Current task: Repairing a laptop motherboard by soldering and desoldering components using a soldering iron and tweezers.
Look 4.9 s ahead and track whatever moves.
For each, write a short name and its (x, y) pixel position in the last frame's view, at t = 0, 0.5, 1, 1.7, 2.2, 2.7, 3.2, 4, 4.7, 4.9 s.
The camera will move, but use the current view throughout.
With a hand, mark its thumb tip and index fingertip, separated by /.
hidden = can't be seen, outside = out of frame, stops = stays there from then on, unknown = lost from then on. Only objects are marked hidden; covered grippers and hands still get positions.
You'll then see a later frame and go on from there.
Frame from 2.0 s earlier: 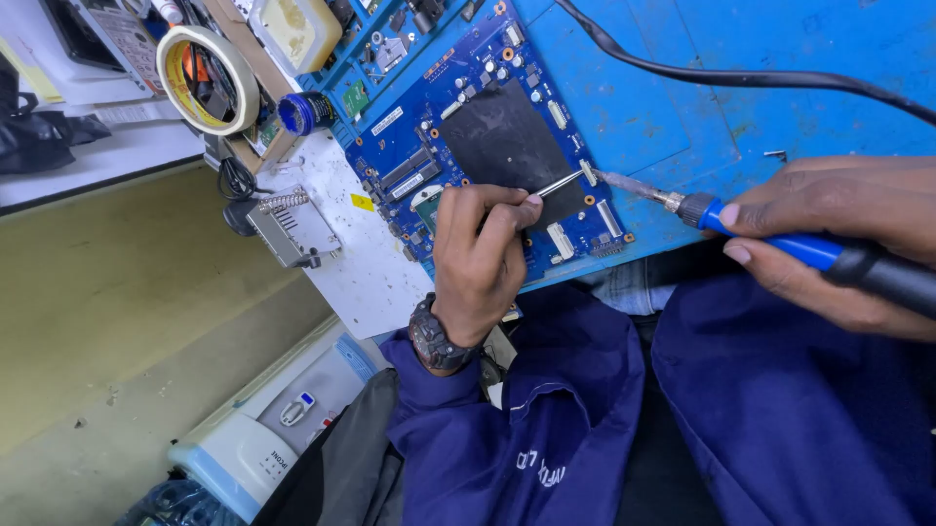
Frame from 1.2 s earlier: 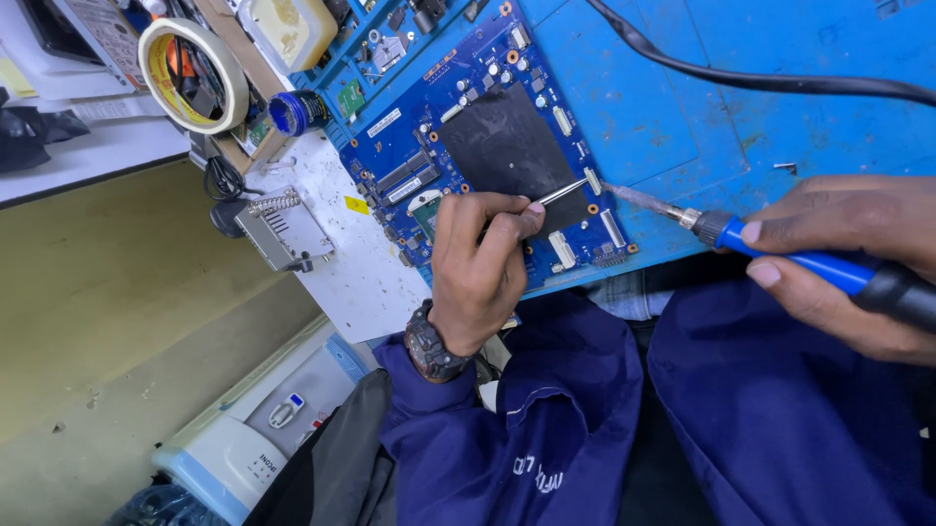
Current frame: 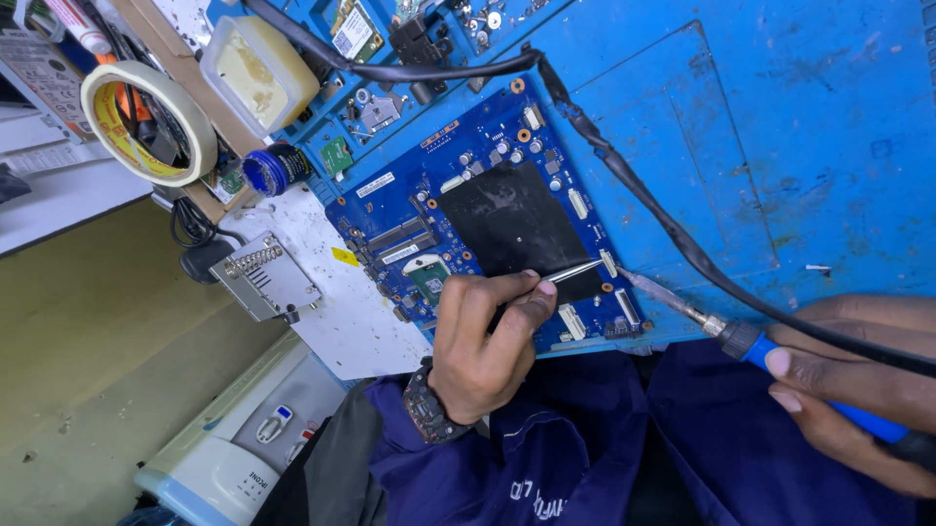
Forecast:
right hand: (787, 402)/(751, 343) (792, 389)/(759, 336) (802, 409)/(761, 328) (787, 386)/(768, 327) (794, 394)/(760, 329) (797, 399)/(759, 331) (784, 391)/(750, 336) (800, 390)/(778, 333) (791, 386)/(765, 332) (793, 386)/(766, 330)

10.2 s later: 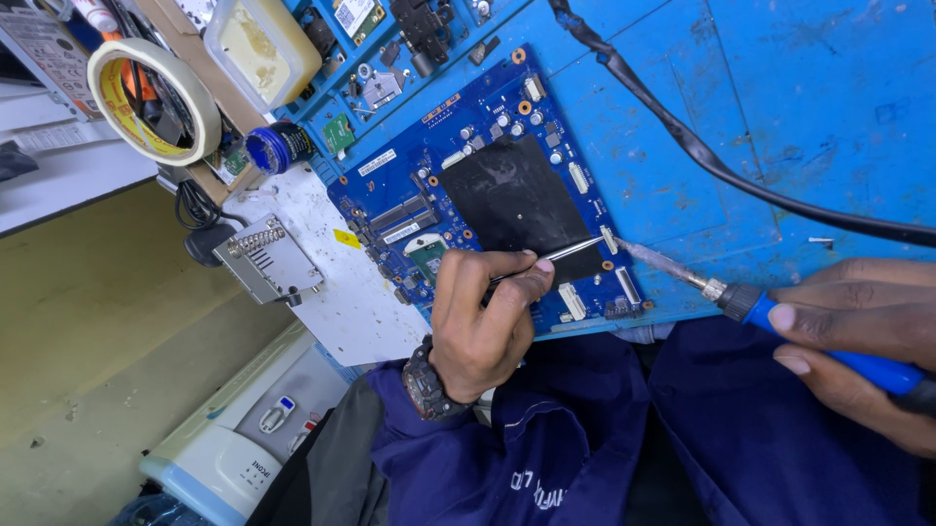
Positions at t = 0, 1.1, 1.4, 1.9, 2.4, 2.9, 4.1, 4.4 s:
small white connector: (608, 240) (608, 240) (608, 240) (608, 240) (608, 240) (608, 240) (592, 210) hidden

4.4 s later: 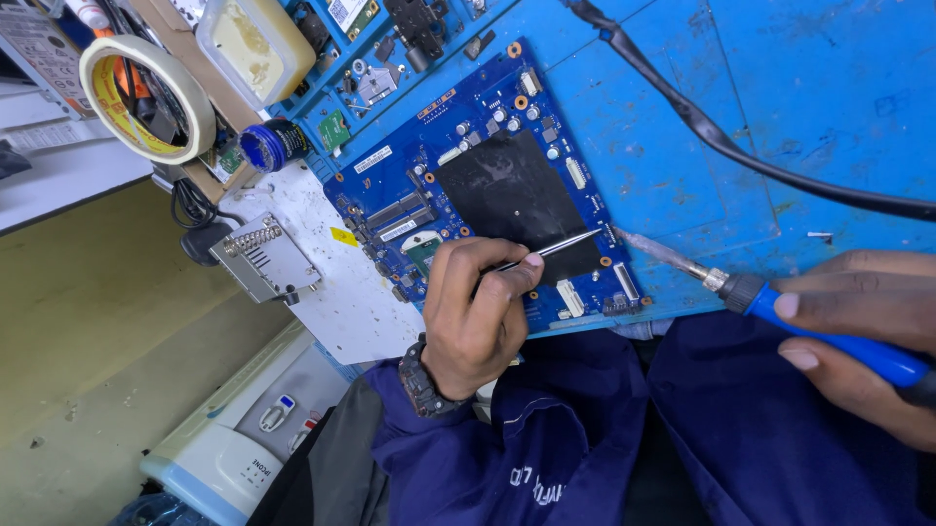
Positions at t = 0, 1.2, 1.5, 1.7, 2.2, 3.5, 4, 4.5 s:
blue-handled soldering iron: (781, 311) outside outside outside outside outside outside outside
metal tweezers: hidden hidden hidden hidden hidden outside outside (540, 22)
right hand: (794, 356)/(775, 296) outside outside outside outside outside outside outside

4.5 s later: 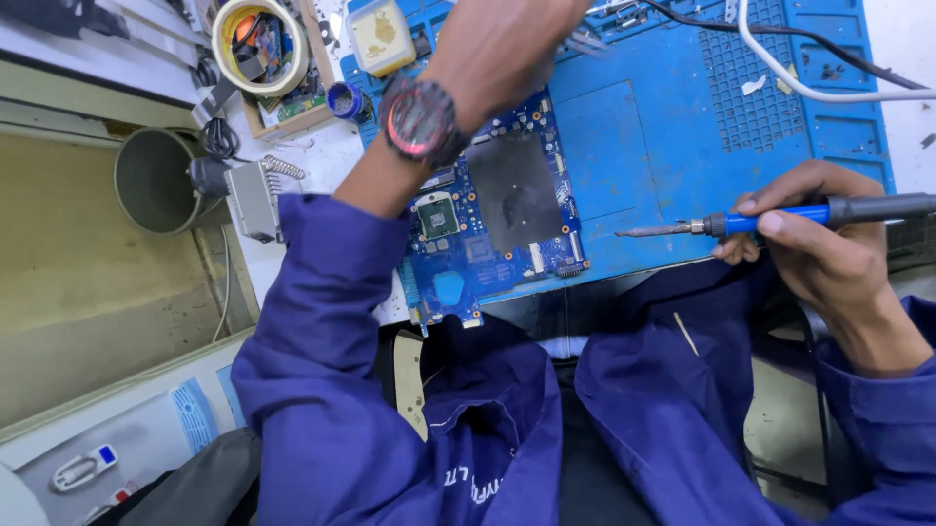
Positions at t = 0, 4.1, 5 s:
blue-handled soldering iron: (775, 219) (775, 232) (767, 239)
metal tweezers: (570, 37) (451, 238) (444, 247)
left hand: (530, 28)/(561, 32) (502, 214)/(484, 200) (496, 222)/(479, 208)
right hand: (758, 219)/(751, 209) (782, 236)/(763, 215) (778, 238)/(754, 212)

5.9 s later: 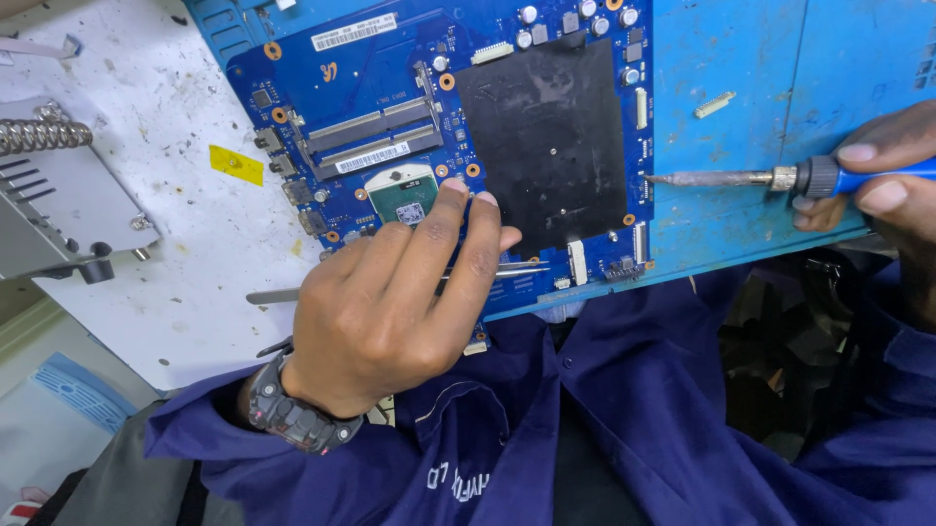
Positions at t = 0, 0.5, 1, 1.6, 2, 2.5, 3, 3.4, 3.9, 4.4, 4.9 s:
blue-handled soldering iron: (848, 175) (902, 199) (910, 167) outside outside outside outside outside outside outside (917, 158)
metal tweezers: (429, 278) (426, 274) (472, 286) (655, 93) (636, 89) (636, 82) (632, 77) (725, 251) outside (634, 324) (622, 302)
left hand: (516, 229)/(486, 206) (510, 230)/(481, 210) (540, 263)/(515, 245) (677, 78)/(655, 123) (645, 68)/(642, 121) (655, 66)/(662, 101) (631, 52)/(682, 71) (758, 244)/(814, 262) outside (637, 311)/(678, 303) (635, 323)/(661, 279)
right hand: (869, 185)/(839, 144) (907, 190)/(871, 153) (934, 169)/(909, 142) outside outside outside outside outside outside (915, 168)/(904, 133) (865, 163)/(864, 133)

